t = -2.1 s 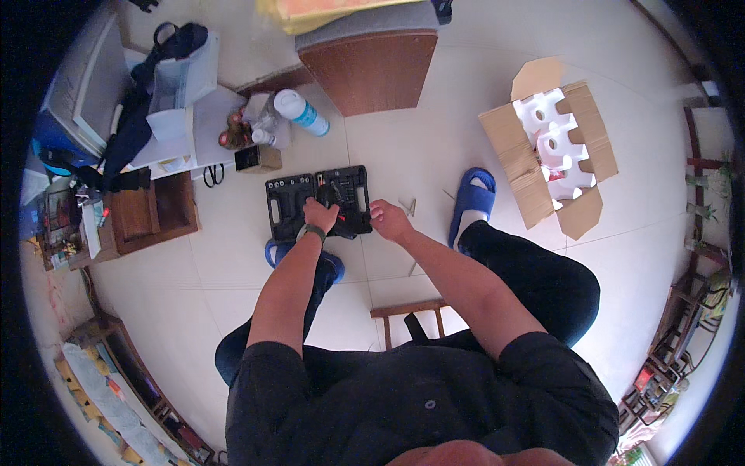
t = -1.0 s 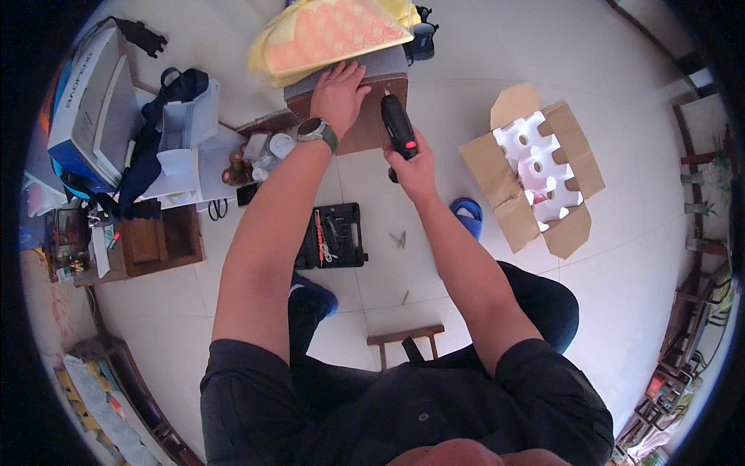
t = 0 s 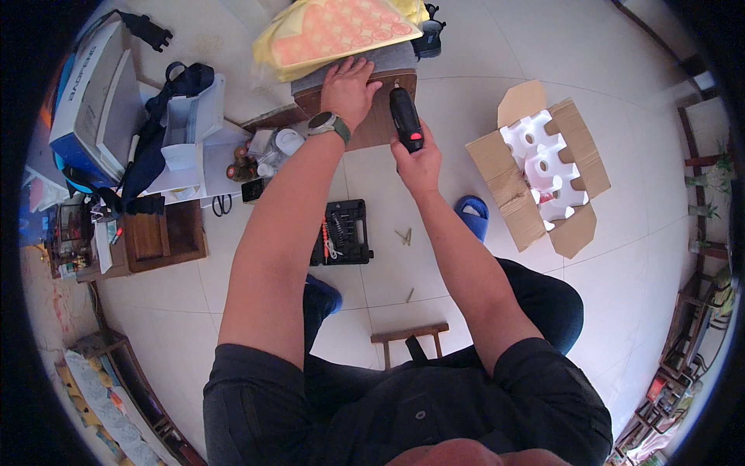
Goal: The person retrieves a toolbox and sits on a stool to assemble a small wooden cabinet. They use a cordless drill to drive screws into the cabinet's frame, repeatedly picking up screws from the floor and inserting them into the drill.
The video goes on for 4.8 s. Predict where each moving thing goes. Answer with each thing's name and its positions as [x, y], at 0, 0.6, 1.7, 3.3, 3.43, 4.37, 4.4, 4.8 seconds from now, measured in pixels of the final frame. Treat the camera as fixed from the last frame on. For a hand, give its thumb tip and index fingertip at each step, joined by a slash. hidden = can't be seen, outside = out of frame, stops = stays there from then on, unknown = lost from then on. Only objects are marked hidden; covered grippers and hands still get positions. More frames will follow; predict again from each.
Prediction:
right hand: [396, 140]/[414, 121] [389, 137]/[401, 132] [381, 134]/[389, 127] [380, 132]/[394, 128] [380, 133]/[394, 127] [380, 136]/[394, 131] stops

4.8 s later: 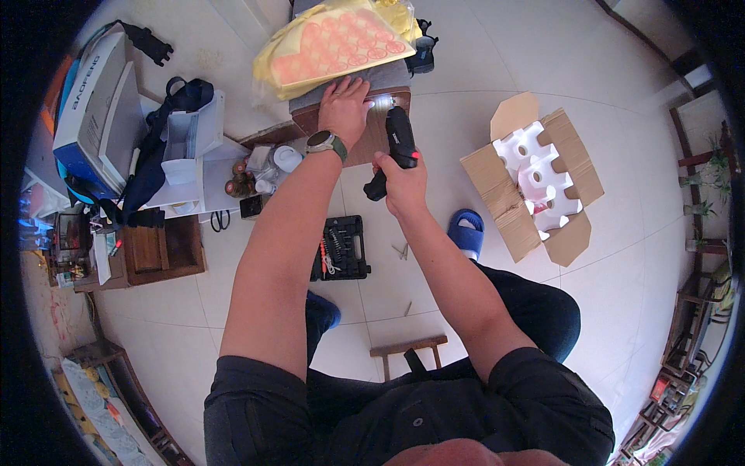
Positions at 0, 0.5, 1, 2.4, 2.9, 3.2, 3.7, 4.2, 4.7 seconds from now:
black cordless drill: [399, 141] [401, 171] [422, 134] [546, 159] [556, 162] [551, 160] [547, 158] [548, 159] [558, 168]
left hand: [368, 103]/[365, 84] [371, 102]/[365, 83] [373, 103]/[365, 85] [400, 99]/[402, 103] [411, 101]/[411, 101] [391, 97]/[394, 96] [384, 96]/[390, 98] [388, 106]/[391, 106] [387, 165]/[390, 167]
right hand: [378, 156]/[392, 148] [385, 183]/[396, 179] [406, 141]/[412, 135] [528, 175]/[529, 163] [537, 175]/[538, 166] [531, 174]/[534, 165] [526, 173]/[530, 163] [529, 176]/[530, 164] [546, 171]/[537, 165]

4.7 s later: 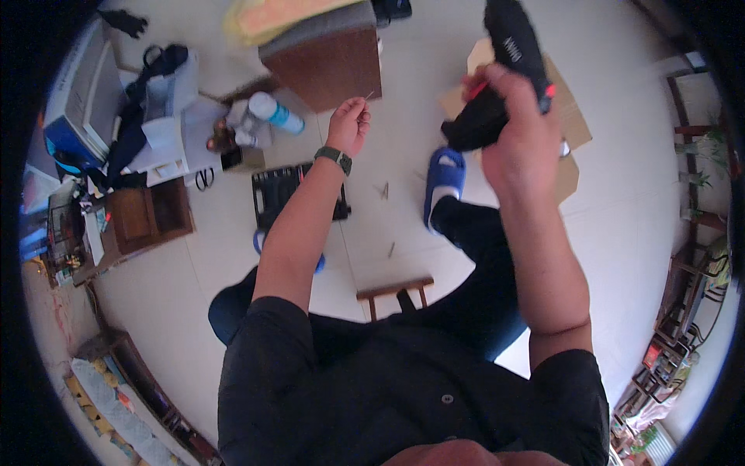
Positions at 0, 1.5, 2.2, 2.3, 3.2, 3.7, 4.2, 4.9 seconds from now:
black cordless drill: [512, 68] [493, 78] [485, 76] [489, 79] [489, 82] [496, 89] [499, 78] [451, 66]
left hand: [359, 102]/[362, 104] [328, 203]/[327, 203] [321, 220]/[321, 220] [325, 217]/[325, 217] [324, 195]/[325, 196] [377, 197]/[372, 194] [389, 200]/[386, 202] [389, 154]/[387, 161]
right hand: [497, 68]/[491, 68] [489, 74]/[477, 68] [482, 72]/[468, 68] [487, 75]/[473, 70] [492, 79]/[472, 75] [499, 86]/[481, 79] [497, 93]/[487, 81] [442, 90]/[449, 85]

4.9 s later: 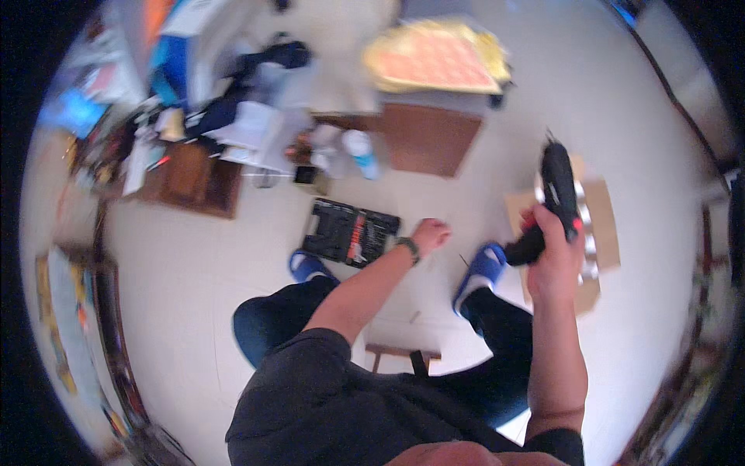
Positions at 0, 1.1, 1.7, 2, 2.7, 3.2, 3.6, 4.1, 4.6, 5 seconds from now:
black cordless drill: [556, 196] [480, 199] [483, 200] [482, 200] [479, 202] [483, 205] [476, 181] [468, 173] [469, 172] [473, 169]
long metal screw: hidden hidden [450, 145] [452, 142] [451, 139] [463, 144] [494, 146] [488, 132] [492, 131] [518, 139]
left hand: [452, 232]/[448, 237] [446, 122]/[457, 134] [447, 131]/[454, 139] [447, 130]/[455, 139] [444, 132]/[453, 136] [450, 136]/[463, 141] [475, 137]/[481, 146] [471, 133]/[475, 142] [472, 133]/[476, 142] [470, 129]/[464, 128]
right hand: [545, 212]/[548, 208] [473, 233]/[496, 196] [476, 232]/[498, 197] [474, 231]/[497, 197] [461, 235]/[487, 204] [463, 231]/[473, 218] [459, 195]/[475, 191] [451, 185]/[469, 181] stops

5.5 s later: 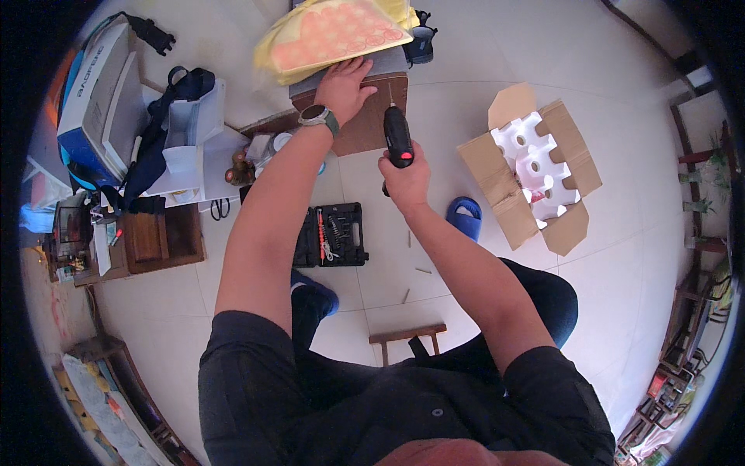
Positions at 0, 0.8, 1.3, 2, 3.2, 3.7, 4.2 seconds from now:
black cordless drill: [398, 137] [400, 137] [399, 135] [399, 131] [399, 126] stops
right hand: [386, 157]/[398, 147] [383, 154]/[398, 148] [382, 154]/[400, 142] [383, 152]/[400, 141] [382, 147]/[403, 133] [382, 143]/[404, 129] [384, 142]/[405, 126]

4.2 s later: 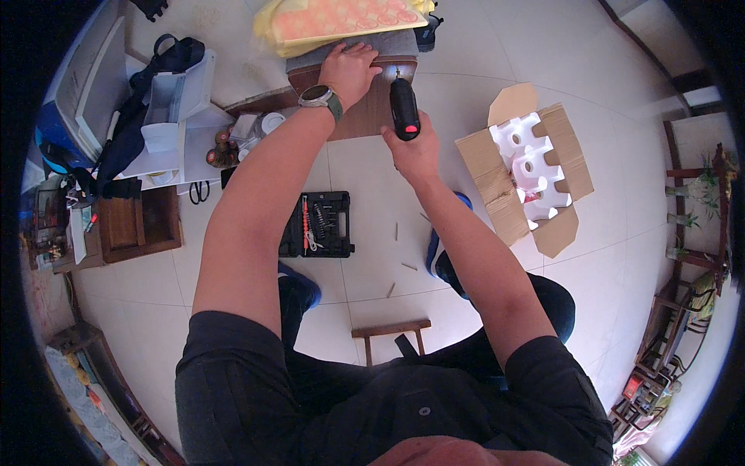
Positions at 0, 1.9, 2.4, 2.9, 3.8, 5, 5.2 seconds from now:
black cordless drill: [404, 111] [404, 102] [401, 101] [414, 145] [409, 190] stops
gray seat cushion: [392, 44] [392, 44] [392, 44] [392, 44] [392, 44] [399, 25] [397, 31]
plastic bag of yellow printed paper: [343, 17] [343, 17] [343, 17] [343, 17] [343, 17] [343, 17] [360, 0]
left hand: [377, 69]/[373, 52] [377, 67]/[374, 50] [374, 69]/[371, 54] [391, 55]/[385, 51] [389, 25]/[395, 20] [391, 50]/[403, 46] [393, 53]/[411, 41]
right hand: [386, 130]/[409, 115] [389, 121]/[411, 108] [391, 125]/[411, 108] [423, 163]/[424, 137] [421, 141]/[421, 130] [402, 44]/[377, 53] [402, 45]/[372, 50]

